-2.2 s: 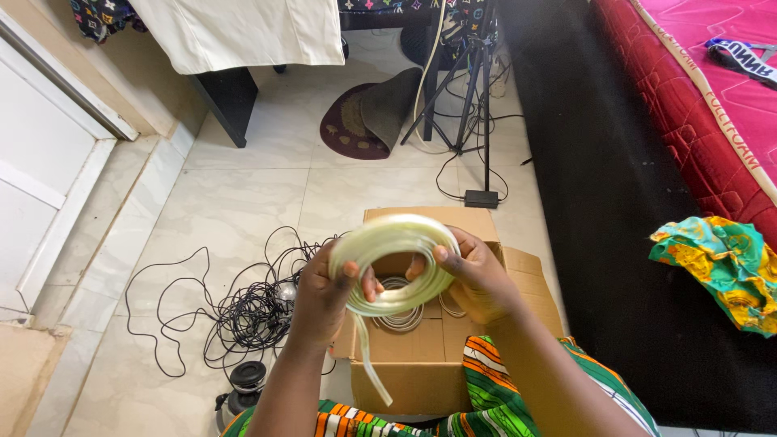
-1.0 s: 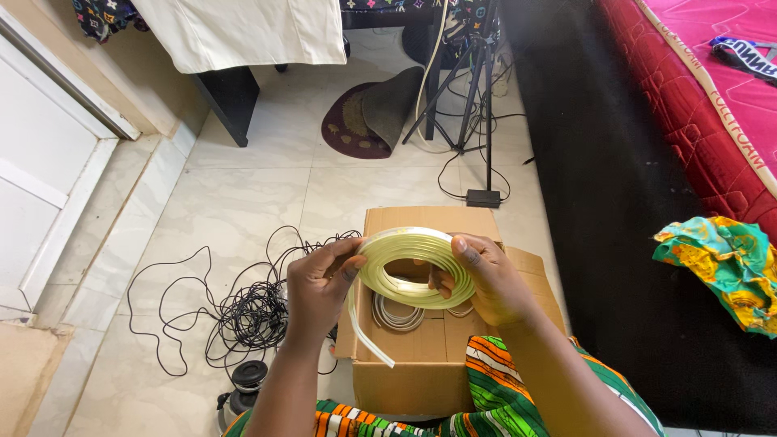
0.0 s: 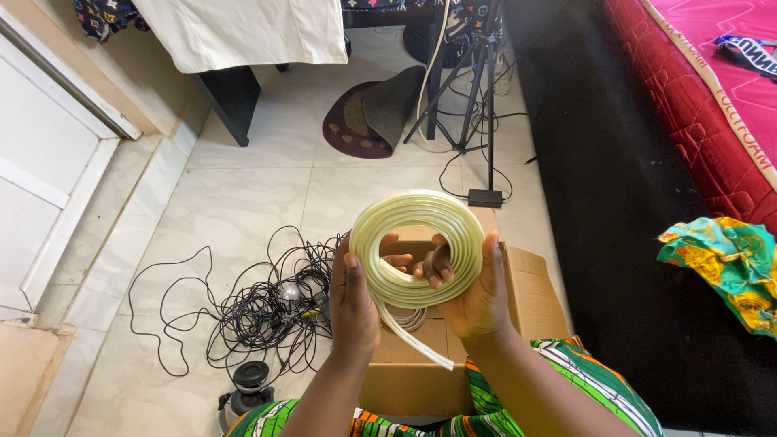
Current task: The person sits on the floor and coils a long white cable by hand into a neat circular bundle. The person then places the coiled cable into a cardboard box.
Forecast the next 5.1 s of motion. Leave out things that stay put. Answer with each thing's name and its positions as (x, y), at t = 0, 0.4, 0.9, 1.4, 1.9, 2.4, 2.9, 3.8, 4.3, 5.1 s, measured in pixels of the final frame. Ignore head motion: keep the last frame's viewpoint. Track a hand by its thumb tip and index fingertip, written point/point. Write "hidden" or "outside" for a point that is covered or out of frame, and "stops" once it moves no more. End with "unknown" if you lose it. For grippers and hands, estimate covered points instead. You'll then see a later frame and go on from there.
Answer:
coiled translucent white cable: (416, 249) (406, 249) (411, 294) (408, 292) (412, 273) (410, 278) (412, 270) (414, 253) (426, 242) (435, 233)
left hand: (347, 257)/(380, 233) (336, 257)/(360, 230) (379, 265)/(393, 252) (384, 263)/(387, 256) (369, 259)/(370, 243) (360, 253)/(368, 249) (353, 254)/(367, 246) (343, 253)/(373, 234) (355, 251)/(375, 232) (371, 266)/(371, 257)
right hand: (500, 234)/(437, 243) (485, 234)/(425, 240) (424, 278)/(414, 270) (423, 251)/(409, 267) (452, 236)/(432, 260) (451, 238)/(435, 265) (470, 226)/(442, 250) (490, 225)/(443, 235) (507, 222)/(455, 229) (518, 217)/(466, 221)

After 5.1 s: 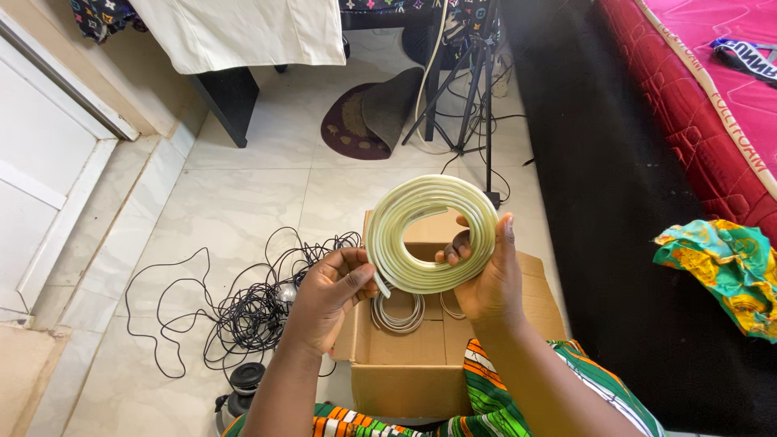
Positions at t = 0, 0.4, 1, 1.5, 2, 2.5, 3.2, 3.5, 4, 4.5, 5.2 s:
left hand: (368, 267)/(369, 258) (383, 282)/(376, 265) (380, 276)/(375, 260) (382, 274)/(375, 253) (381, 273)/(380, 260) (383, 276)/(386, 262) (385, 280)/(386, 257) (388, 281)/(380, 265) (389, 285)/(383, 263) (392, 281)/(383, 267) (392, 267)/(376, 262)

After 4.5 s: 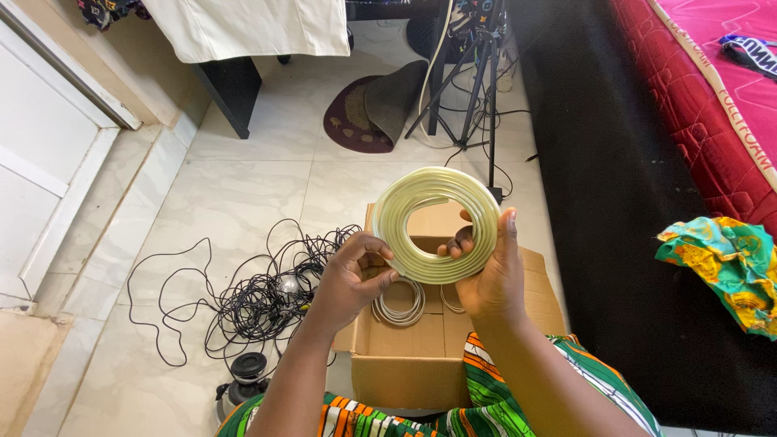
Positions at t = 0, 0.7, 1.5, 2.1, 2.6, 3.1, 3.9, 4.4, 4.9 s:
left hand: (397, 275)/(388, 261) (397, 261)/(381, 256) (392, 262)/(370, 241) (389, 269)/(390, 245) (393, 270)/(392, 240) (392, 270)/(388, 237) (391, 262)/(382, 244) (388, 261)/(382, 238) (390, 264)/(390, 246)

